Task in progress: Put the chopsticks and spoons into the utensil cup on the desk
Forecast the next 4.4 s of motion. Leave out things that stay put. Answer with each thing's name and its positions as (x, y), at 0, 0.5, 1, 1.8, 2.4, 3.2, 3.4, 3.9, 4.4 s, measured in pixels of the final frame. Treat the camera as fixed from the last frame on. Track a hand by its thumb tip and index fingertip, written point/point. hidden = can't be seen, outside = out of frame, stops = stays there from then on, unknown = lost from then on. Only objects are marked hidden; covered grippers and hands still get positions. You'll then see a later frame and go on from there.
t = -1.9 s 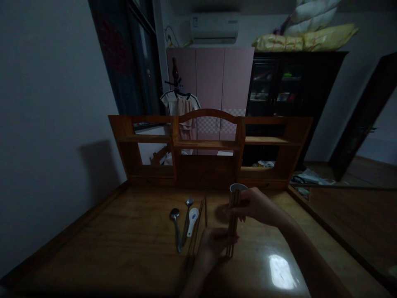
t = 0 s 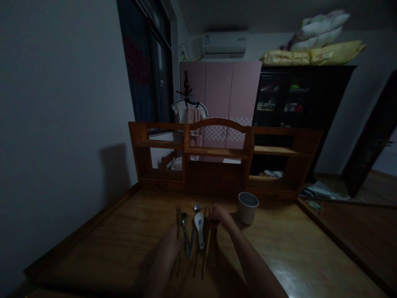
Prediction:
pair of light wooden chopsticks: (217, 233) (230, 224) (253, 216) (257, 234) (255, 239) (256, 238) (256, 238) (251, 236) (275, 189)
left hand: (183, 237)/(184, 230) (182, 232)/(182, 235) (208, 239)/(211, 247) (243, 262)/(248, 254) (245, 269)/(250, 265) (254, 260)/(257, 262) (255, 261)/(257, 264) (255, 258)/(254, 260) (228, 249)/(232, 259)

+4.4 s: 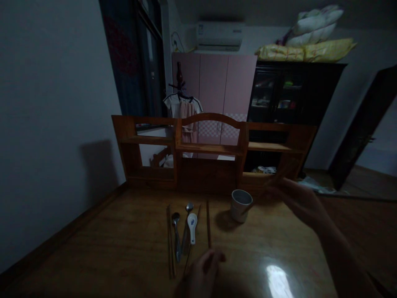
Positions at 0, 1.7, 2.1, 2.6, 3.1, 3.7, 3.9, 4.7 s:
pair of light wooden chopsticks: (270, 187) (240, 187) stops
left hand: (220, 251)/(225, 260) (215, 252)/(218, 277) (217, 250)/(218, 278) stops
right hand: (269, 192)/(266, 190) (241, 186)/(244, 190) (241, 186)/(243, 190) (247, 181)/(243, 186) (243, 182)/(241, 182) (242, 185)/(241, 188) stops

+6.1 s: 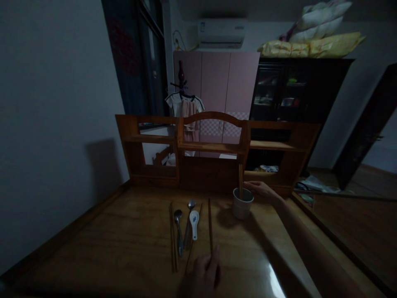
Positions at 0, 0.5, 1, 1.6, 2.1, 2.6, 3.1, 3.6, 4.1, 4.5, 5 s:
dark brown chopstick: (210, 229) (210, 229) (214, 224) (233, 223) (237, 224) (239, 224) (235, 227) (237, 227) (240, 230) (244, 236) (262, 202)
dark brown chopstick: (194, 239) (194, 239) (197, 234) (205, 224) (234, 228) (228, 224) (232, 226) (235, 227) (238, 230) (242, 236) (260, 202)
right hand: (244, 183)/(243, 185) (241, 206)/(240, 207) (215, 225)/(213, 226) (232, 230)/(234, 231) (236, 233)/(236, 237) (237, 234)/(237, 239) (235, 236)/(235, 240) (236, 238)/(235, 239) (238, 241)/(235, 241) (248, 230)/(244, 228) (272, 189)/(268, 190)

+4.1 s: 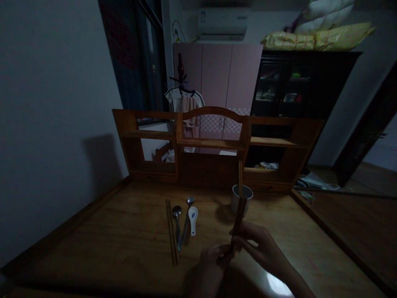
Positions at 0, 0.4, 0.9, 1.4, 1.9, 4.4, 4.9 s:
dark brown chopstick: (238, 227) (243, 233) (261, 199) (253, 175) (247, 180) stops
dark brown chopstick: (236, 227) (241, 233) (260, 199) (253, 175) (246, 180) stops
left hand: (233, 255)/(240, 248) (234, 257)/(241, 259) (221, 246)/(226, 252) (227, 248)/(231, 261) (228, 249)/(230, 263) (174, 230)/(170, 235) (174, 227)/(171, 232)
right hand: (236, 239)/(233, 238) (247, 228)/(243, 226) (273, 186)/(269, 187) (260, 160)/(258, 162) (247, 171)/(250, 174) unknown

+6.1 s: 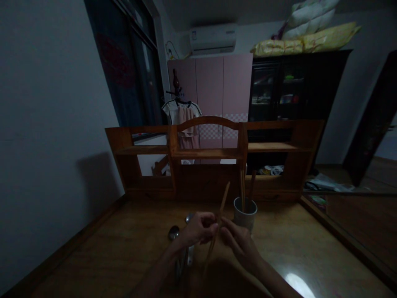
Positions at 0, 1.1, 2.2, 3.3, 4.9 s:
pair of wooden chopsticks: (217, 225) (219, 221) (221, 221) (232, 235) hidden
left hand: (219, 225)/(215, 229) (219, 232)/(222, 227) (219, 232)/(224, 228) (210, 230)/(220, 224) (198, 222)/(203, 225)
right hand: (222, 232)/(217, 219) (224, 236)/(217, 222) (224, 236)/(218, 220) (231, 238)/(225, 231) unknown

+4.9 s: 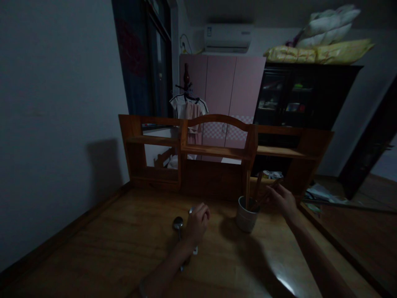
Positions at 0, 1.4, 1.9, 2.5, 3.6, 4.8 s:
pair of wooden chopsticks: hidden (261, 201) (256, 193) stops
large metal spoon: (179, 235) (179, 235) (179, 235) (179, 235) (179, 235) (175, 226)
left hand: (203, 216)/(208, 219) (203, 217)/(208, 222) (204, 216)/(208, 222) (185, 195)/(189, 194) (182, 210)/(182, 210) (180, 210)/(180, 200)

